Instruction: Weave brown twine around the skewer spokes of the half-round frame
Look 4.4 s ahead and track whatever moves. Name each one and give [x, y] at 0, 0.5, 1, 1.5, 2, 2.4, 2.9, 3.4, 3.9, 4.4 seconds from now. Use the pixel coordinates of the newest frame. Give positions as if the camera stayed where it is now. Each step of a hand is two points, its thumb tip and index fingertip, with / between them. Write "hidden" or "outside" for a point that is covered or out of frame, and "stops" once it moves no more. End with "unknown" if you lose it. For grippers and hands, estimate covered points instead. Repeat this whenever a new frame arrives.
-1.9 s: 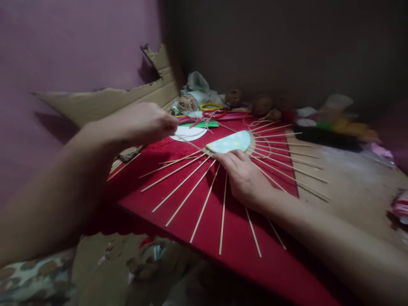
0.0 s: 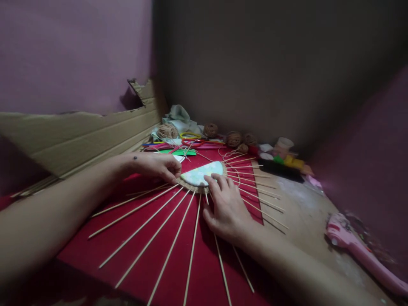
strand of brown twine: [178, 176] [180, 180] [178, 183] [174, 181] [172, 187] [152, 209] [124, 231] [84, 263] [153, 160] [153, 163]
left hand: [178, 185]/[174, 182] [179, 192]/[174, 188] [176, 195]/[174, 190] [168, 192]/[167, 187] [160, 195]/[159, 199] [151, 211]/[137, 221] unknown
right hand: [208, 204]/[204, 178] [216, 205]/[205, 179] [205, 198]/[193, 185] [203, 194]/[188, 183] [190, 196]/[177, 193] [183, 199]/[176, 199] [173, 204]/[175, 205] [178, 203]/[179, 205] [185, 195]/[170, 186] [182, 195]/[176, 197]

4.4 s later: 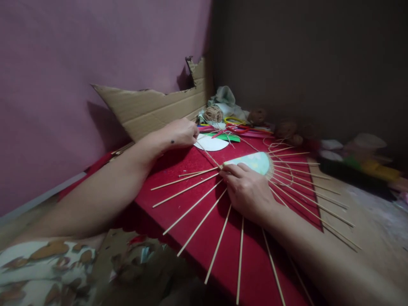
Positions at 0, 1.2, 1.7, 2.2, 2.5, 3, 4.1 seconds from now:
strand of brown twine: [198, 142] [183, 174] [157, 189] [156, 186] [158, 190] [155, 191] [212, 141]
left hand: [193, 140]/[194, 144] [183, 173]/[175, 177] [150, 191]/[149, 203] [149, 186]/[151, 193] [149, 189]/[150, 197] [143, 195]/[148, 203] [210, 129]/[212, 130]
right hand: [227, 178]/[220, 178] [223, 178]/[217, 177] [223, 177]/[218, 177] [223, 177]/[218, 177] [223, 177]/[219, 178] [218, 168]/[216, 171] [226, 170]/[217, 169]

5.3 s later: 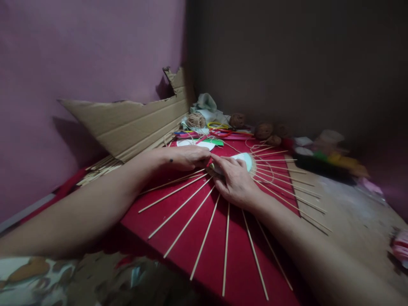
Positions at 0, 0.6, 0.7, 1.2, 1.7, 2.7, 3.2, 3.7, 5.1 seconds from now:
half-round frame with skewer spokes: [236, 165] [229, 168] [229, 168] [230, 167] [231, 166] [237, 163] [237, 164] [241, 164] [244, 162]
strand of brown twine: [210, 161] [224, 157] [225, 156] [233, 154] [241, 150] [197, 163] [194, 168] [164, 193] [151, 177]
left hand: [202, 166]/[203, 169] [211, 168]/[205, 168] [213, 170]/[204, 169] [216, 169]/[206, 169] [217, 168]/[210, 169] [197, 163]/[191, 164] [194, 167]/[190, 172] [151, 205]/[159, 203] [143, 177]/[147, 178]
right hand: [216, 178]/[210, 156] [238, 167]/[226, 151] [239, 167]/[228, 150] [240, 159]/[235, 148] [245, 153]/[242, 145] [204, 169]/[201, 170] [205, 172]/[200, 172] [212, 170]/[205, 173] [214, 166]/[207, 169]

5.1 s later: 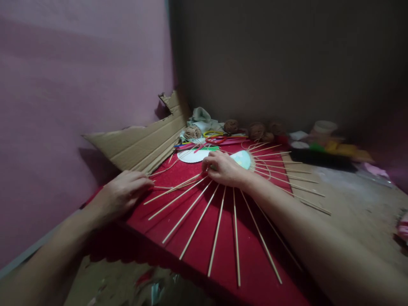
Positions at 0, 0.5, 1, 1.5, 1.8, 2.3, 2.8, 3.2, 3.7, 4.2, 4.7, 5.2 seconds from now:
half-round frame with skewer spokes: [237, 162] [238, 162] [238, 161] [239, 162] [238, 163] [238, 164] [237, 164] [236, 164] [228, 168] [231, 166] stops
strand of brown twine: [156, 187] [152, 201] [154, 218] [155, 220] [154, 224] [161, 223] [240, 149] [213, 140] [229, 154] [240, 168] [248, 168] [253, 168]
left hand: [149, 188]/[153, 188] [146, 206]/[156, 207] [142, 223]/[159, 219] [136, 232]/[159, 220] [125, 246]/[154, 227] [137, 255]/[166, 233] [247, 145]/[243, 151] [213, 138]/[213, 133] [211, 173]/[202, 175] [208, 172]/[210, 172] [215, 169]/[214, 170] [217, 171]/[214, 171]
right hand: [210, 170]/[204, 173] [211, 170]/[204, 173] [211, 170]/[205, 172] [211, 170]/[205, 173] [210, 171]/[205, 174] [210, 172]/[205, 175] [215, 172]/[204, 172] [213, 170]/[212, 173] [228, 151]/[226, 167] [242, 164]/[240, 177] [263, 154]/[248, 168] [267, 153]/[254, 165]

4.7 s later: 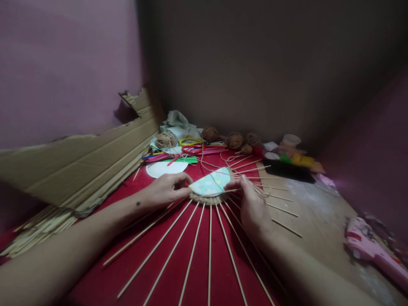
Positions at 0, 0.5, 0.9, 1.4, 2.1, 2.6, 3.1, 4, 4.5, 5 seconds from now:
strand of brown twine: [228, 190] [233, 190] [250, 179] [219, 181] [200, 224] [197, 235] [149, 296] [160, 301] outside [248, 195]
left hand: [192, 190]/[192, 188] [194, 192]/[191, 190] [195, 194]/[191, 190] [196, 196]/[191, 191] [195, 197]/[192, 190] [198, 208]/[194, 189] stops
right hand: [243, 175]/[227, 188] [247, 174]/[234, 186] [272, 159]/[265, 167] [226, 184]/[220, 182] [206, 225]/[205, 232] [204, 237]/[202, 244] [153, 299]/outside outside outside [253, 193]/[254, 193]

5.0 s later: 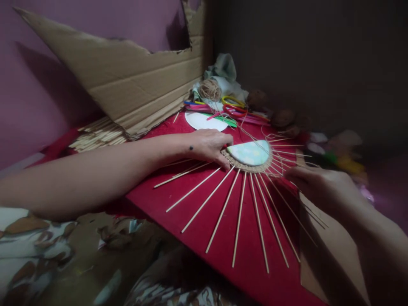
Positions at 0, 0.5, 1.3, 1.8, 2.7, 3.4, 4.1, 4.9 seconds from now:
half-round frame with skewer spokes: [249, 154] [250, 153] [251, 152] [258, 152] [263, 156] [263, 156] [261, 156] [260, 153]
strand of brown twine: [280, 175] [268, 166] [255, 172] [255, 171] [253, 220] [243, 235] [235, 248] [246, 257]
left hand: [231, 170]/[227, 151] [228, 154]/[228, 152] [233, 157]/[227, 152] [242, 156]/[240, 151] [247, 177]/[243, 179] [247, 175]/[250, 173] [250, 182]/[240, 183] [249, 180]/[244, 177]
right hand: [289, 175]/[289, 175] [268, 174]/[264, 171] [260, 173]/[255, 178] [261, 172]/[256, 174] [260, 222]/[257, 232] [254, 246]/[249, 254] [241, 263]/[237, 275] [243, 280]/[243, 298]

